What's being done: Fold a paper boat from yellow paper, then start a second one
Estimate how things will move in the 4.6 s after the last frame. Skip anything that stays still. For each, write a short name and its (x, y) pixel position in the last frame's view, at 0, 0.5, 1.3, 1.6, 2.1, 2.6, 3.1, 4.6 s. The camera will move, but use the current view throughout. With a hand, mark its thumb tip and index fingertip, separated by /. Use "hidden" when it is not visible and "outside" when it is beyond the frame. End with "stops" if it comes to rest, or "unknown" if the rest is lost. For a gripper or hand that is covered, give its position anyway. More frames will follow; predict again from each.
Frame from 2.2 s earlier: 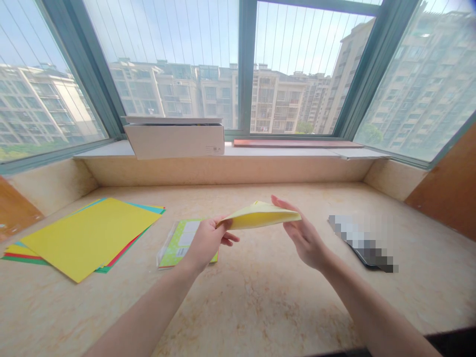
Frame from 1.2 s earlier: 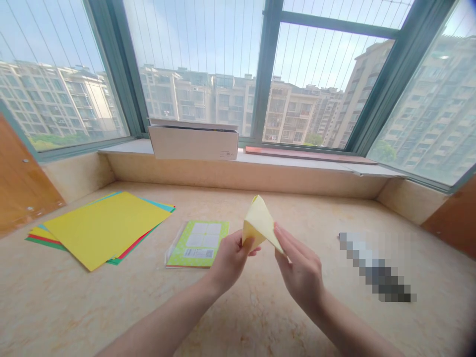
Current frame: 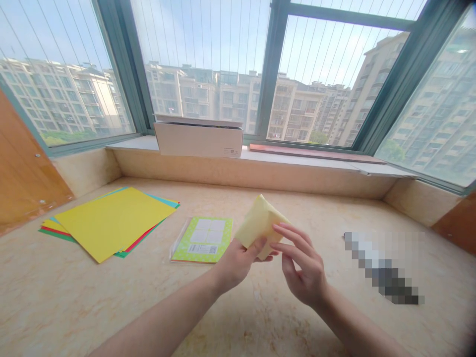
folded yellow paper boat: (261, 224) (282, 255) (281, 255) (278, 257) (282, 281) (278, 260) (277, 256) (268, 280)
left hand: (269, 239)/(274, 235) (284, 275)/(283, 279) (275, 244)/(275, 265) (277, 253)/(271, 265) (274, 281)/(273, 288) (270, 252)/(261, 263) (272, 239)/(274, 251) (272, 250)/(270, 266)
right hand: (284, 253)/(271, 243) (290, 239)/(278, 242) (289, 235)/(288, 241) (285, 239)/(285, 247) (281, 251)/(275, 270) (295, 233)/(279, 235) (300, 229)/(288, 239) (287, 256)/(292, 292)

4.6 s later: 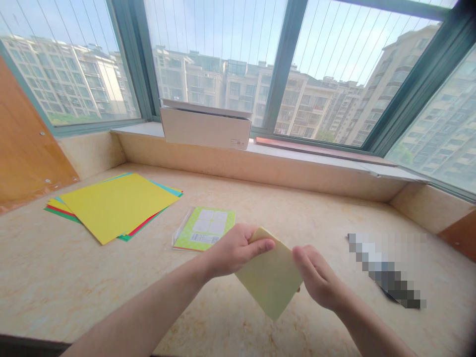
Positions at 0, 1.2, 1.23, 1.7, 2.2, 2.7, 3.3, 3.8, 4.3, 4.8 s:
folded yellow paper boat: (271, 274) (274, 242) (274, 242) (279, 242) (280, 241) (274, 243) (269, 242) (267, 238) (264, 238) (260, 226)
left hand: (278, 244)/(274, 260) (280, 251)/(281, 246) (280, 251)/(281, 246) (279, 241)/(284, 252) (275, 238)/(284, 247) (267, 223)/(272, 228) (266, 223)/(273, 232) (260, 220)/(266, 226) (256, 222)/(264, 226) (262, 224)/(262, 217)
right hand: (292, 251)/(294, 287) (287, 237)/(291, 226) (286, 238)/(291, 228) (292, 235)/(300, 233) (291, 235)/(295, 229) (284, 234)/(278, 230) (285, 250)/(274, 242) (277, 241)/(272, 223) (277, 244)/(266, 235) (280, 239)/(273, 220)

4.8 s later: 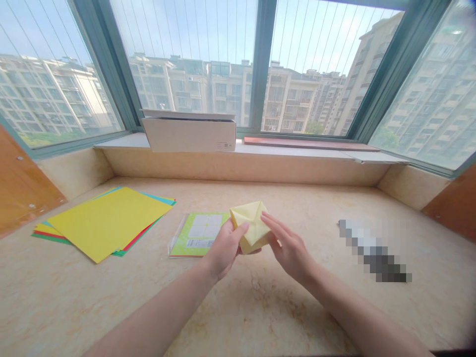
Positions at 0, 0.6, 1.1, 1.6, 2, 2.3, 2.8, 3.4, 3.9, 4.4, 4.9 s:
folded yellow paper boat: (251, 225) (253, 223) (253, 220) (257, 213) (259, 214) (261, 217) (258, 212) (264, 226) (264, 245) (257, 244) (257, 242)
left hand: (253, 223)/(254, 216) (252, 222)/(255, 214) (251, 220)/(255, 213) (254, 222)/(257, 212) (257, 227)/(256, 212) (261, 231)/(263, 215) (264, 229)/(267, 237) (264, 250)/(264, 252) (254, 221)/(268, 225) (256, 231)/(255, 221) (263, 236)/(258, 213)
right hand: (271, 235)/(262, 218) (276, 229)/(268, 221) (279, 229)/(269, 220) (283, 222)/(276, 208) (288, 218)/(267, 218) (285, 220)/(270, 222) (288, 219)/(273, 231) (286, 239)/(273, 242) (288, 246)/(270, 241) (275, 251)/(258, 243) (272, 252)/(263, 251)

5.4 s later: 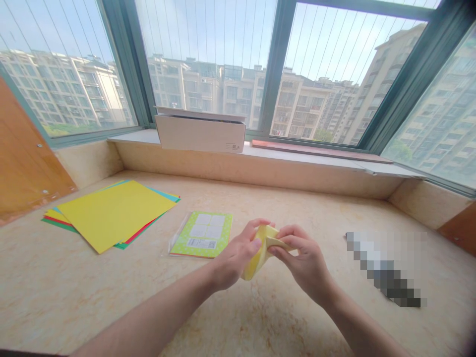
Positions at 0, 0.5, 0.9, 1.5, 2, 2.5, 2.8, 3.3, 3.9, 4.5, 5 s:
folded yellow paper boat: (263, 249) (266, 242) (267, 239) (281, 225) (280, 227) (282, 229) (273, 246) (265, 238) (265, 235) (266, 243) (265, 239)
left hand: (266, 244)/(270, 225) (266, 248)/(271, 220) (276, 266)/(267, 228) (263, 244)/(266, 232) (264, 237)/(262, 246) (264, 236)/(267, 226) (274, 250)/(270, 251) (261, 226)/(261, 238) (259, 230)/(253, 239) (263, 239)/(258, 249) (261, 226)/(272, 237)
right hand: (272, 247)/(273, 251) (273, 246)/(273, 252) (279, 239)/(276, 244) (295, 230)/(289, 237) (295, 231)/(291, 238) (293, 235)/(294, 234) (275, 250)/(283, 228) (287, 243)/(286, 241) (287, 242)/(274, 228) (289, 238)/(278, 245) (267, 250)/(262, 245)

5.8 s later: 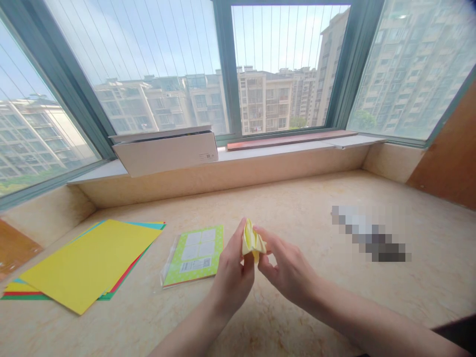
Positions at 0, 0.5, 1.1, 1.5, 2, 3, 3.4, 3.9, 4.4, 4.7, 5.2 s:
folded yellow paper boat: (252, 242) (260, 238) (259, 248) (260, 252) (262, 255) (247, 233) (252, 236) (253, 234) (246, 226) (250, 230) (246, 234)
left hand: (251, 247)/(247, 221) (257, 257)/(251, 218) (270, 260)/(264, 236) (266, 260)/(265, 263) (259, 244)/(258, 254) (219, 226)/(220, 227) (217, 229)/(222, 229) (253, 242)/(248, 230) (246, 232)/(238, 221) (255, 240)/(248, 231) (260, 249)/(261, 232)
right hand: (265, 253)/(254, 231) (275, 234)/(265, 223) (281, 247)/(260, 236) (264, 244)/(260, 247) (263, 240)/(257, 245) (279, 224)/(268, 223) (266, 238)/(263, 222) (265, 239)/(265, 224) (265, 242)/(260, 222) (265, 238)/(263, 230) (256, 243)/(250, 233)

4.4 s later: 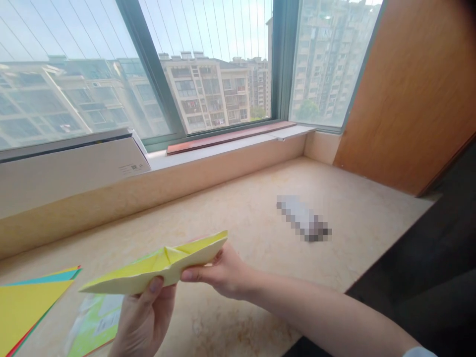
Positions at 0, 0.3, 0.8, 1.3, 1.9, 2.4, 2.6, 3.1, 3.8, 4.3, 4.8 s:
folded yellow paper boat: (160, 268) (167, 270) (162, 277) (149, 318) (161, 303) (162, 279) (166, 274) (160, 273) (157, 263) (173, 289) (174, 288)
left hand: (161, 275)/(156, 259) (174, 282)/(171, 268) (177, 294)/(183, 267) (171, 329)/(168, 292) (191, 313)/(186, 280) (176, 283)/(183, 280) (177, 275)/(185, 278) (149, 266)/(169, 276) (152, 272)/(163, 256) (162, 282)/(195, 266) (159, 278)/(196, 262)
right hand: (178, 286)/(178, 257) (183, 277)/(184, 265) (173, 287)/(170, 272) (186, 290)/(181, 280) (184, 308)/(165, 320) (185, 280)/(189, 273) (185, 273)/(195, 287) (184, 276)/(195, 296) (192, 283)/(183, 262) (182, 278)/(171, 270) (181, 284)/(181, 256)

